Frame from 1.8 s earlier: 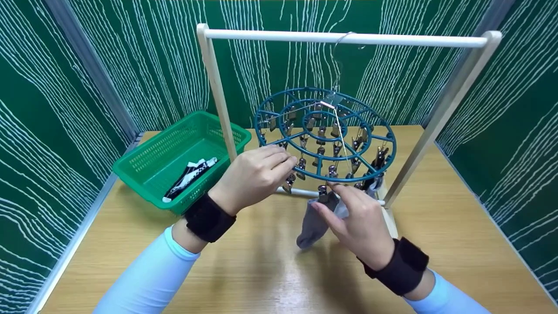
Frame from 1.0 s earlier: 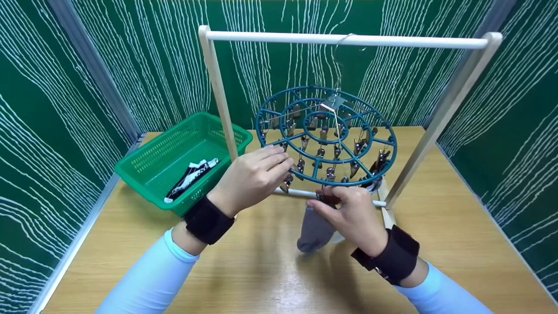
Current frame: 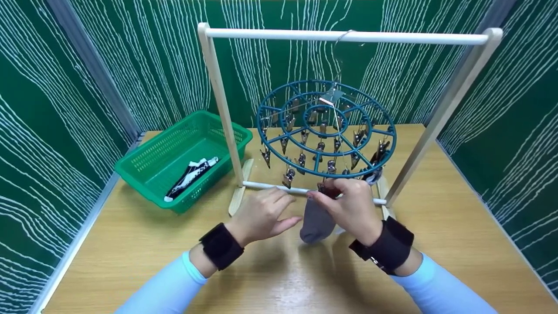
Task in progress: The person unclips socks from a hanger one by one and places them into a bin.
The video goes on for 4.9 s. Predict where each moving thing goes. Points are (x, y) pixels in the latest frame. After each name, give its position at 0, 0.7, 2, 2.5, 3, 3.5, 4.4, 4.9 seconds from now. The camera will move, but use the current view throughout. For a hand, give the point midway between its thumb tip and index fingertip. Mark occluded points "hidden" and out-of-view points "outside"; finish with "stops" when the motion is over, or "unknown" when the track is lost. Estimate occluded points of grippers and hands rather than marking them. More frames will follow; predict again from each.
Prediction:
gray sock: (316, 221) (312, 218) (299, 219) (275, 205) (252, 188) (231, 167) (197, 148) (193, 154)
left hand: (309, 208) (328, 215) (305, 205) (286, 194) (265, 176) (241, 153) (205, 134) (200, 140)

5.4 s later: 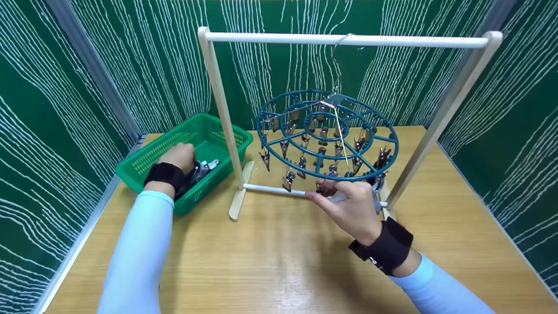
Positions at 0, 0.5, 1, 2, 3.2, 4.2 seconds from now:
left hand: (202, 164) (211, 173) (214, 160) (252, 141) (312, 164) (291, 155)
right hand: (325, 189) (325, 189) (326, 189) (326, 190) (322, 191) (364, 179)

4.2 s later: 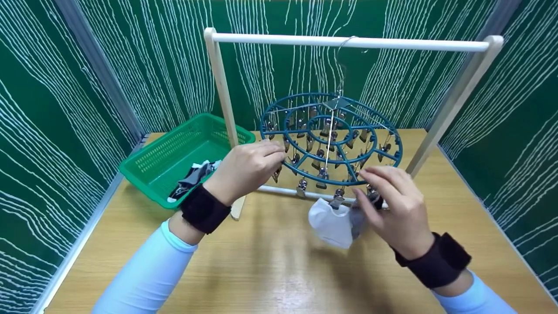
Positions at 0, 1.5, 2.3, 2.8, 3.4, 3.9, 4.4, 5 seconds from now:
white sock: (330, 223) (330, 223) (330, 223) (330, 223) (330, 223) (330, 223) (313, 214) (310, 213)
left hand: (294, 155) (306, 167) (306, 167) (305, 167) (297, 187) (304, 214) (321, 212) (319, 210)
right hand: (366, 179) (356, 195) (329, 193) (324, 193) (325, 193) (326, 194) (326, 193) (330, 190)

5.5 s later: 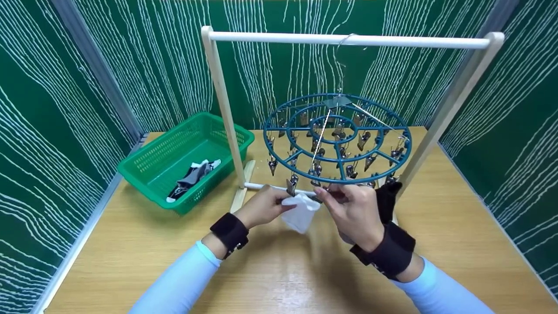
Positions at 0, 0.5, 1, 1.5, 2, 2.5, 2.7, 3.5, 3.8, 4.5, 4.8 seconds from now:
white sock: (300, 213) (271, 196) (245, 181) (214, 158) (189, 145) (179, 151) (184, 159) (199, 166) (197, 164) (186, 175) (186, 175)
left hand: (306, 204) (277, 187) (251, 171) (219, 148) (192, 135) (184, 141) (185, 152) (204, 177) (204, 173) (210, 125) (224, 118)

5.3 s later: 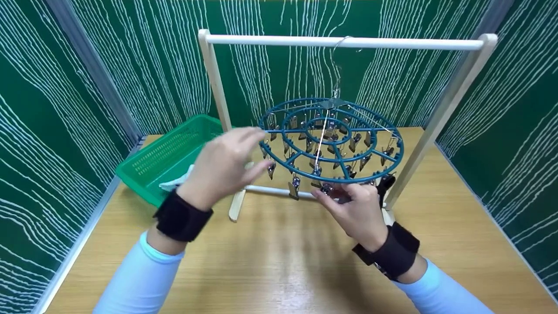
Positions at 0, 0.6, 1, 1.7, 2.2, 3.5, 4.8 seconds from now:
left hand: (281, 147) (314, 171) (310, 170) (304, 167) (300, 166) (301, 169) (308, 167)
right hand: (328, 189) (326, 189) (324, 195) (359, 179) (375, 173) (355, 183) (333, 201)

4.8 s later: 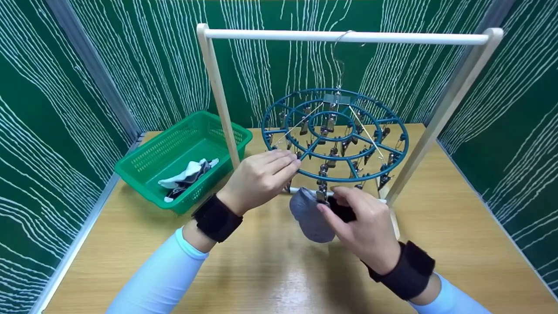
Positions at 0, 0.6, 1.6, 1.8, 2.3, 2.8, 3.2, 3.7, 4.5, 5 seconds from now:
gray sock: (311, 216) (311, 216) (311, 216) (311, 216) (311, 216) (302, 211) (301, 209) (299, 211) (256, 190) (215, 169)
left hand: (309, 164) (308, 163) (301, 188) (299, 197) (306, 207) (319, 207) (317, 201) (312, 204) (266, 180) (223, 158)
right hand: (335, 197) (325, 190) (321, 190) (322, 190) (324, 190) (323, 190) (325, 187) (327, 185) (328, 182) (329, 181)

